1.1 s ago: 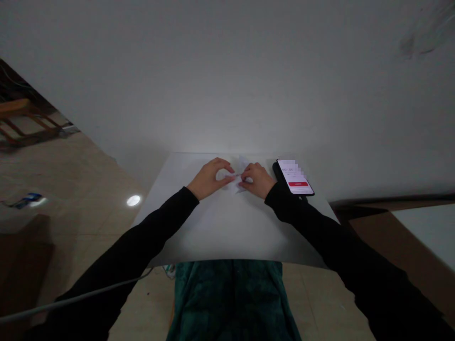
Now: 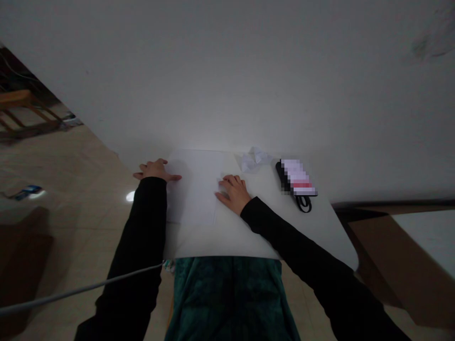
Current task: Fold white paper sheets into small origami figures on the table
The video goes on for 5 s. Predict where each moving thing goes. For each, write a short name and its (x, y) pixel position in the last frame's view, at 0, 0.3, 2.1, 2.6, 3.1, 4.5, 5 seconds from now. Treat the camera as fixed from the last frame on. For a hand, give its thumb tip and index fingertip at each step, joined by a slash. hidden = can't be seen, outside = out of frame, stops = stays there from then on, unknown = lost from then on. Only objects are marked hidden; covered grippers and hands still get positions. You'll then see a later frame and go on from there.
white paper sheet: (192, 186) (194, 185) (191, 187) (193, 180) (197, 181) (223, 165) (237, 179)
right hand: (216, 195)/(219, 185) (219, 195)/(219, 185) (221, 196)/(212, 184) (211, 172)/(211, 171) (222, 178)/(223, 179) (251, 171)/(252, 166) (267, 154)/(270, 158)

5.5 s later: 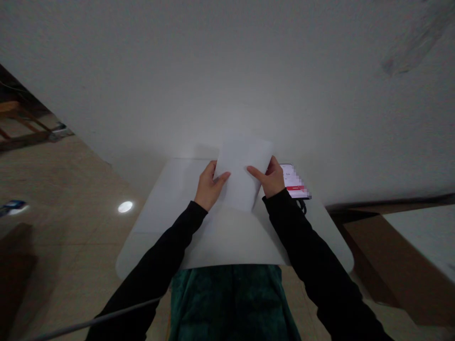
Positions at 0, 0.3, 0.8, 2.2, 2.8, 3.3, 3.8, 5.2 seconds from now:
white paper sheet: (242, 172) (241, 170) (241, 173) (250, 172) (250, 168) (249, 168) (247, 167) (245, 167)
left hand: (230, 173)/(226, 164) (226, 169)/(220, 161) (222, 165)/(225, 166) (235, 168)/(230, 161) (237, 169)/(236, 163) (238, 171)/(235, 163) (236, 174)/(233, 166) (231, 168)/(225, 164)
right hand: (249, 168)/(258, 154) (242, 173)/(253, 159) (245, 170)/(250, 167) (248, 179)/(255, 172) (249, 177)/(256, 171) (246, 179)/(254, 169) (244, 181)/(251, 173) (257, 174)/(257, 172)

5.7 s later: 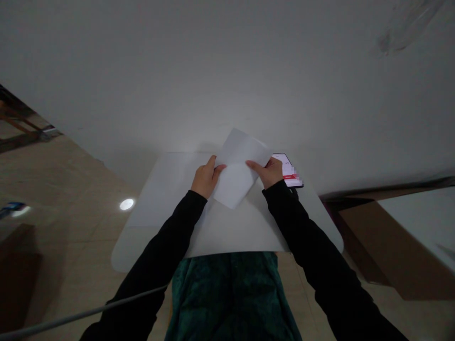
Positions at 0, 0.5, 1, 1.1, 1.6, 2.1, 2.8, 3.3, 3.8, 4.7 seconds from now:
white paper sheet: (238, 167) (237, 166) (238, 166) (237, 165) (233, 160) (226, 155) (216, 150) (211, 147) (209, 135) (213, 161)
left hand: (225, 165)/(219, 158) (222, 164)/(216, 157) (224, 165)/(219, 159) (222, 164)/(217, 159) (217, 160)/(210, 153) (210, 157)/(203, 151) (203, 155)/(194, 149) (197, 153)/(188, 147) (192, 155)/(177, 143) (191, 161)/(190, 145)
right hand: (249, 162)/(254, 157) (262, 154)/(270, 149) (273, 147)/(274, 149) (279, 145)/(277, 147) (250, 159)/(247, 164) (238, 167)/(238, 174) (233, 173)/(231, 180) (230, 176)/(231, 184) (248, 167)/(245, 161) (248, 172)/(240, 167)

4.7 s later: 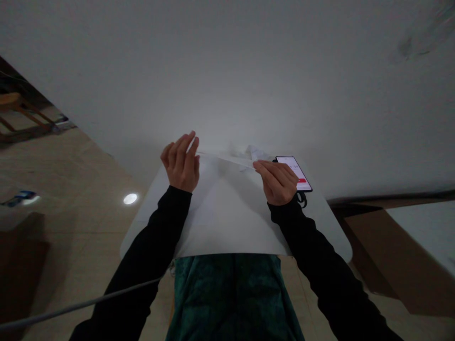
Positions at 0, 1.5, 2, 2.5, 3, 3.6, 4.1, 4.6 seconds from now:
white paper sheet: (225, 159) (238, 171) (235, 171) (232, 166) (232, 170) (232, 166) (243, 155) (235, 168)
left hand: (203, 158)/(202, 142) (233, 176)/(239, 175) (218, 165)/(224, 168) (221, 171)/(230, 167) (227, 172)/(227, 173) (211, 163)/(211, 164) (178, 151)/(178, 144) (230, 173)/(231, 172)
right hand: (259, 172)/(252, 166) (242, 175)/(240, 176) (253, 168)/(251, 170) (237, 174)/(231, 168) (241, 171)/(233, 174) (255, 161)/(250, 165) (266, 155)/(263, 160) (243, 170)/(236, 172)

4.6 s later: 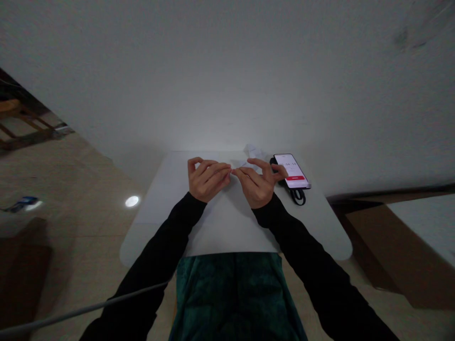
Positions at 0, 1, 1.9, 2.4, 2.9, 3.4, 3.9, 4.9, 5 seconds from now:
white paper sheet: (232, 169) (238, 152) (231, 159) (230, 163) (228, 163) (220, 165) (222, 160) (226, 160) (225, 160)
left hand: (227, 174)/(228, 173) (215, 163)/(218, 164) (210, 159)/(224, 163) (205, 158)/(218, 159) (203, 157)/(216, 159) (197, 155)/(208, 156) unknown
right hand: (240, 170)/(233, 173) (270, 152)/(273, 152) (256, 159)/(259, 159) (257, 160)/(259, 160) (253, 161)/(256, 161) (242, 170)/(245, 162) (244, 168)/(243, 167) stops

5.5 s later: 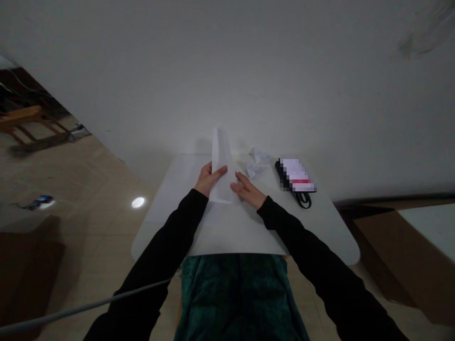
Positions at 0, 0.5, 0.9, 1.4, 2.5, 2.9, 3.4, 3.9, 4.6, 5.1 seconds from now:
white paper sheet: (224, 169) (236, 159) (228, 154) (224, 157) (242, 170) (235, 170) (237, 168) (236, 171) (237, 167) (241, 169)
left hand: (227, 167)/(224, 165) (210, 158)/(209, 153) (210, 162)/(211, 159) (211, 160)/(211, 158) (240, 180)/(248, 173) (223, 172)/(230, 170) (233, 179)/(232, 166) (232, 178)/(238, 176) (222, 173)/(228, 173) (222, 173)/(227, 172)
right hand: (231, 185)/(232, 173) (257, 165)/(259, 159) (254, 163)/(243, 164) (243, 170)/(236, 174) (246, 175)/(242, 176) (248, 172)/(243, 172) (247, 173)/(242, 173) (239, 176)/(236, 176) (252, 172)/(249, 175) (272, 165)/(269, 164)

